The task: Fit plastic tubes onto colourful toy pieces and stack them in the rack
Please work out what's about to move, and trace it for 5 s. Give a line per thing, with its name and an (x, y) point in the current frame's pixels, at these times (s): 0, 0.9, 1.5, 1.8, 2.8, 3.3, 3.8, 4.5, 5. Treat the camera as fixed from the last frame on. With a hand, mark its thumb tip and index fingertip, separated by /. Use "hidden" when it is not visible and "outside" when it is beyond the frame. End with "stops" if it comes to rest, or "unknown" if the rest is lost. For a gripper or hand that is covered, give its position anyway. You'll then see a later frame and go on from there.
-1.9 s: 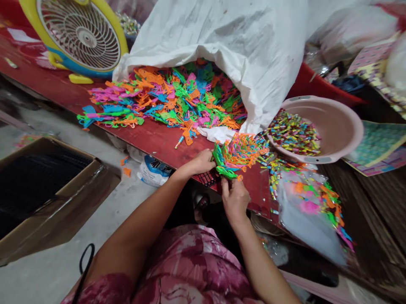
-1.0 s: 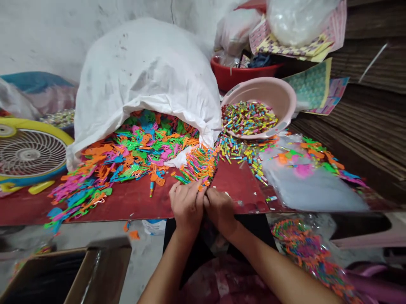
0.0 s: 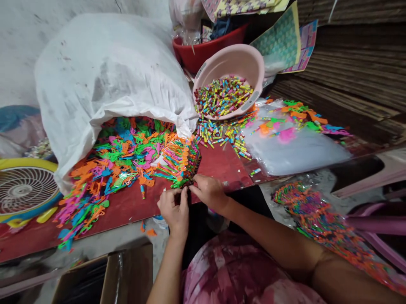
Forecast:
black rack stacked with colourful toy pieces: (181, 160) (186, 166) (196, 160) (197, 156) (197, 157) stops
pink toy piece: (286, 135) (281, 130) (272, 134) (271, 137) (180, 193) (189, 184) (195, 178) (195, 175) hidden
left hand: (184, 189)/(181, 192) (194, 188)/(187, 193) (203, 181)/(198, 186) (214, 196)/(217, 190) (192, 189)/(190, 186) (198, 184)/(196, 185) (201, 181)/(198, 191) (202, 182)/(196, 188) (204, 183)/(198, 186)
right hand: (191, 185)/(195, 184) (287, 134)/(282, 133) (273, 139)/(274, 140) (271, 134)/(268, 137) (224, 187)/(220, 187) (234, 179)/(229, 178) (234, 173)/(230, 172) (247, 170)/(242, 170) (281, 124)/(276, 121)

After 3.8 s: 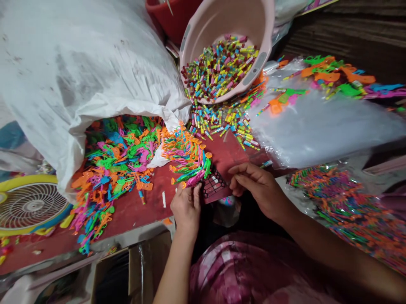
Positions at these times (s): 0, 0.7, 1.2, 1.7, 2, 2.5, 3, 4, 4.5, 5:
black rack stacked with colourful toy pieces: (189, 159) (191, 159) (189, 161) (189, 158) (189, 158) (189, 158) (189, 158) (178, 158) stops
green and pink toy piece with orange tip: hidden hidden (284, 99) (285, 115) (256, 202) (231, 199) (223, 165) (200, 180) (203, 179) (206, 178)
orange toy piece: hidden hidden hidden (266, 116) (255, 139) stops
left hand: (198, 186)/(196, 197) (199, 187)/(194, 192) (201, 186)/(196, 189) (218, 204)/(221, 196) (237, 199)/(240, 182) (229, 203)/(227, 194) (199, 197)/(197, 195) (204, 193)/(195, 184) (194, 183)/(188, 183) (192, 186)/(187, 182)
right hand: (235, 177)/(231, 174) (253, 170)/(247, 168) (300, 96)/(293, 93) (289, 119)/(293, 120) (255, 203)/(246, 186) (233, 194)/(221, 191) (220, 172)/(215, 169) (209, 178)/(210, 180) (215, 178)/(207, 175) (216, 176)/(209, 175)

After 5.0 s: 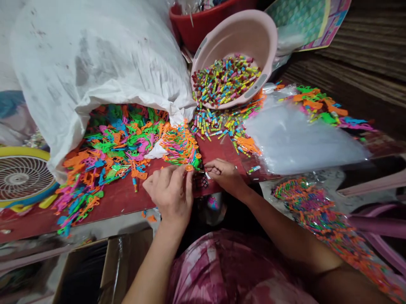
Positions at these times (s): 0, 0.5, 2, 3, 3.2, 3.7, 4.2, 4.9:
black rack stacked with colourful toy pieces: (182, 149) (183, 152) (185, 149) (180, 157) (175, 159) (178, 155) (180, 152) (181, 150)
left hand: (191, 172)/(187, 168) (191, 185)/(186, 178) (186, 177)/(184, 178) (174, 183)/(174, 181) (169, 194)/(169, 192) (185, 185)/(183, 185) (187, 178)/(185, 180) (190, 178)/(189, 183)
right hand: (210, 172)/(205, 170) (206, 171)/(203, 172) (200, 171)/(202, 176) (192, 183)/(194, 184) (187, 183)/(190, 183) (196, 180)/(191, 178) (200, 176)/(192, 179) (198, 168)/(187, 162)

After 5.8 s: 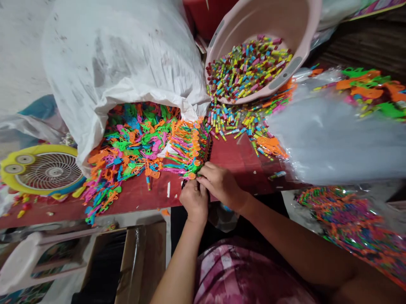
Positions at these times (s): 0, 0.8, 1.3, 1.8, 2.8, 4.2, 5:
black rack stacked with colourful toy pieces: (190, 150) (190, 150) (190, 150) (186, 150) (189, 151) (187, 152) (213, 150)
left hand: (199, 180)/(200, 188) (202, 179)/(202, 188) (201, 182)/(201, 190) (203, 179)/(203, 184) (199, 187)/(187, 179) (175, 177)/(173, 174) (216, 178)/(210, 178)
right hand: (199, 177)/(199, 179) (204, 171)/(205, 174) (205, 171)/(200, 172) (206, 172)/(200, 158) (211, 178)/(208, 174) (202, 174)/(204, 177) (234, 166)/(234, 170)

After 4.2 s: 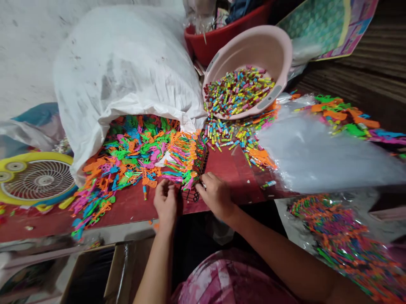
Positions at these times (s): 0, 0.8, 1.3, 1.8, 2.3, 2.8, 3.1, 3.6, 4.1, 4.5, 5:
black rack stacked with colourful toy pieces: (186, 160) (210, 159) (210, 157) (218, 155) (223, 152) (223, 152) (223, 152) (221, 154) (209, 166) (202, 171) (204, 172)
orange toy piece: (261, 158) (261, 158) (261, 158) (260, 157) (269, 172) (266, 228) (262, 208) (297, 164) (284, 151) (259, 169) (243, 173)
left hand: (172, 185)/(170, 182) (212, 186)/(207, 186) (210, 186)/(205, 189) (226, 185)/(223, 184) (232, 199)/(237, 192) (255, 223)/(260, 216) (253, 217)/(259, 212) (200, 164)/(190, 150) (196, 184)/(184, 174) (194, 194)/(178, 185) (194, 194)/(180, 186)
right hand: (199, 182)/(201, 185) (229, 175)/(229, 179) (230, 177)/(226, 173) (268, 158)/(267, 159) (273, 176)/(272, 170) (273, 235)/(261, 224) (257, 219)/(252, 216) (271, 166)/(272, 169) (263, 159)/(263, 158) (249, 179)/(252, 188) (243, 182)/(244, 187)

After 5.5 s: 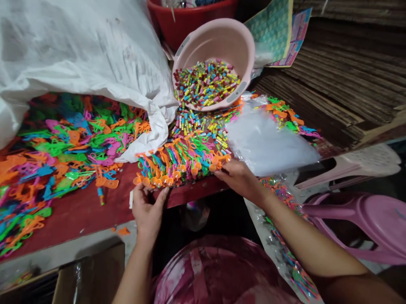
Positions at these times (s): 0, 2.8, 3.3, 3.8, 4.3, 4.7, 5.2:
black rack stacked with colourful toy pieces: (180, 162) (156, 167) (156, 165) (131, 168) (123, 171) stops
green and orange toy pieces with tubes: hidden (250, 125) (213, 172) (207, 172) (178, 168) (181, 162) (179, 181)
right hand: (215, 170)/(225, 179) (254, 128)/(247, 126) (218, 166)/(206, 160) (202, 160)/(191, 164) (193, 163)/(193, 165) (182, 172)/(184, 170) (174, 185)/(167, 186)

